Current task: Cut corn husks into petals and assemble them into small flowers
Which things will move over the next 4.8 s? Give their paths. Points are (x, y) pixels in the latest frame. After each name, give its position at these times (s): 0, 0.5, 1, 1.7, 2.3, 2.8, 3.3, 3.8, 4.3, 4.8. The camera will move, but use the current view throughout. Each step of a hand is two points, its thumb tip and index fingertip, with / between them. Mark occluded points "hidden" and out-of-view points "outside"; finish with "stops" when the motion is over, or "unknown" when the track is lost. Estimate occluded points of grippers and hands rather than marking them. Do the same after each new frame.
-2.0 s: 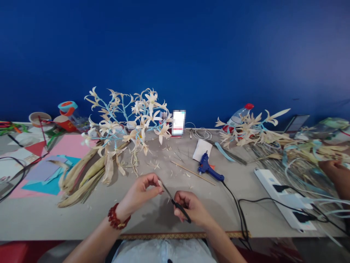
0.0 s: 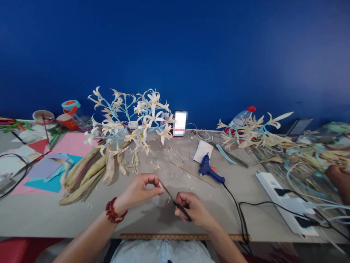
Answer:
black-handled scissors: (175, 202) (176, 197) (174, 191) (172, 195) stops
small corn husk petal: (160, 184) (160, 184) (161, 183) (164, 181) (165, 176) (168, 172) stops
left hand: (163, 189)/(162, 192) (163, 188)/(161, 190) (164, 184)/(162, 188) (164, 184)/(165, 176) (162, 175)/(163, 179) (160, 170)/(163, 170) (159, 169)/(162, 170) (158, 170)/(160, 172) (157, 171)/(159, 174) (157, 171)/(159, 175)
right hand: (172, 212)/(182, 209) (176, 205)/(181, 204) (178, 199)/(181, 190) (167, 183)/(170, 189) (168, 175)/(167, 178) (173, 174)/(172, 177) stops

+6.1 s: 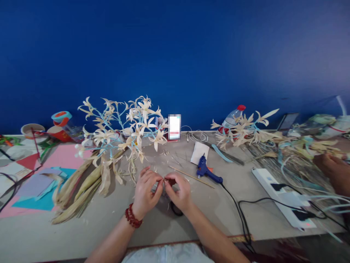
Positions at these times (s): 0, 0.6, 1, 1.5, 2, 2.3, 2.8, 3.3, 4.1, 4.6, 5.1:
small corn husk petal: (164, 180) (168, 179) (166, 181) (165, 181) (162, 181) (165, 181) (166, 180) (165, 177) (164, 187) (170, 189) (165, 190)
left hand: (161, 182)/(164, 183) (159, 182)/(161, 184) (159, 182)/(161, 185) (159, 181)/(160, 186) (158, 181)/(160, 186) (157, 180)/(158, 184) (157, 180)/(158, 185) (155, 180)/(160, 178) (164, 186)/(161, 191) stops
right hand: (166, 182)/(165, 181) (172, 179)/(169, 176) (171, 177)/(170, 179) (169, 178)/(169, 180) (165, 180)/(164, 183) (168, 180)/(166, 177) (170, 178)/(168, 176) (172, 175)/(168, 176) (164, 187)/(166, 190) (171, 187)/(173, 189) (168, 189)/(171, 190)

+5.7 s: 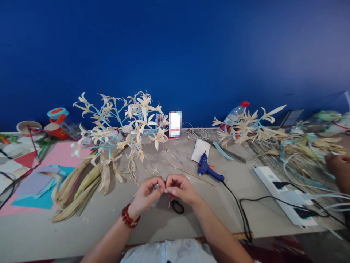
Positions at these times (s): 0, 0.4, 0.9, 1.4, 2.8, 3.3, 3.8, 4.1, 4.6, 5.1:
black-handled scissors: (174, 203) (174, 203) (174, 203) (174, 203) (174, 203) (174, 203) (174, 203) (174, 203) (174, 203) (171, 196)
small corn husk petal: (166, 190) (164, 190) (163, 189) (165, 189) (164, 185) (167, 189) (164, 187) (166, 183) (165, 183) (158, 175)
left hand: (165, 187)/(163, 192) (160, 187)/(160, 191) (160, 185)/(159, 192) (165, 189)/(162, 192) (161, 183)/(160, 188) (164, 188)/(162, 190) (161, 184)/(159, 189) (163, 185)/(163, 186) (165, 184)/(163, 186) (157, 178)/(156, 178)
right hand: (166, 190)/(169, 191) (170, 186)/(169, 185) (173, 180)/(173, 181) (165, 188)/(168, 189) (171, 181)/(175, 183) (170, 184)/(171, 185) (173, 178)/(174, 180) (168, 179)/(169, 181) (168, 176)/(169, 180) (182, 202)/(182, 198)

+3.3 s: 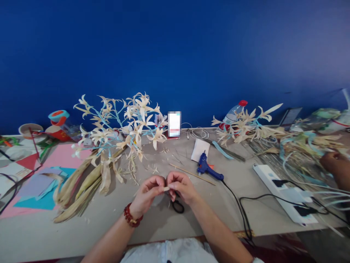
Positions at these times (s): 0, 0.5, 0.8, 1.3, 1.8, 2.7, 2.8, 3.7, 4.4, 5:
black-handled scissors: (174, 202) (174, 202) (174, 202) (174, 202) (171, 195) (167, 189) (166, 189) (165, 189) (173, 184) (176, 188)
small corn husk petal: (166, 188) (163, 186) (166, 182) (165, 183) (157, 174) (154, 173) (154, 173) (154, 176) (157, 176) (168, 194)
left hand: (163, 187)/(161, 189) (160, 184)/(158, 189) (162, 184)/(162, 186) (164, 183)/(162, 185) (156, 177)/(155, 178) (154, 178)/(153, 179) (154, 179)/(153, 179) (154, 179)/(152, 179) (156, 179)/(156, 181) (167, 192)/(165, 194)
right hand: (169, 183)/(171, 184) (172, 177)/(174, 179) (167, 179)/(169, 180) (167, 176)/(169, 180) (182, 201)/(182, 197) (170, 199)/(173, 194) (169, 199)/(172, 194) (166, 199)/(172, 194) (172, 195)/(178, 192) (172, 192)/(175, 182)

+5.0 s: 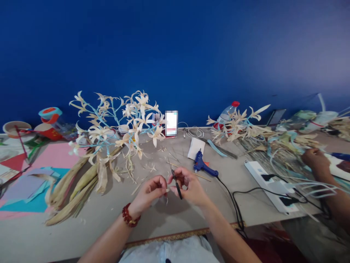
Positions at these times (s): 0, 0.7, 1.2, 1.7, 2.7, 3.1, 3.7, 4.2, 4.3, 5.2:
black-handled scissors: (176, 183) (179, 176) (172, 186) stops
small corn husk petal: (167, 190) (166, 181) (158, 175) (157, 176) (157, 176) (156, 176) (156, 175) stops
left hand: (167, 188)/(164, 190) (165, 183)/(166, 182) (159, 178)/(158, 178) (157, 178)/(156, 179) (157, 179)/(156, 178) (158, 179)/(156, 178) (157, 179)/(156, 179) stops
right hand: (171, 188)/(174, 179) (169, 185)/(174, 179) (170, 198)/(175, 189) (171, 194)/(176, 184) (171, 192)/(176, 185) (173, 190)/(178, 185) (173, 192)/(178, 186) (173, 191)/(179, 186) (173, 190)/(178, 186) (174, 193)/(181, 189)

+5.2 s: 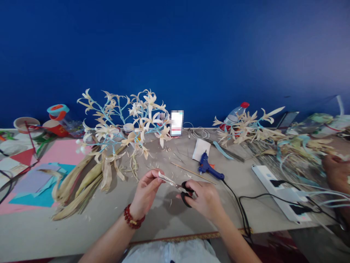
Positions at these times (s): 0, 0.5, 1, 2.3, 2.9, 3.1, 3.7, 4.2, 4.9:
black-handled scissors: (178, 187) (178, 186) (178, 186) (175, 186) (177, 186) (178, 185) (182, 183) (185, 187) (181, 189)
small corn husk petal: (160, 175) (160, 175) (160, 174) (162, 159) hidden hidden hidden hidden hidden
left hand: (162, 178)/(160, 179) (161, 179)/(160, 179) (161, 179)/(160, 178) (163, 160)/(162, 162) (167, 144)/(165, 145) (165, 146)/(165, 148) (143, 171)/(145, 173) (165, 252)/(175, 217) (129, 172)/(131, 173)
right hand: (179, 195)/(186, 191) (179, 194)/(187, 192) (179, 193)/(187, 192) (181, 194)/(186, 189) (184, 194)/(187, 189) (184, 193)/(187, 188) (184, 189)/(189, 189) (188, 193)/(193, 192) (187, 194)/(189, 189)

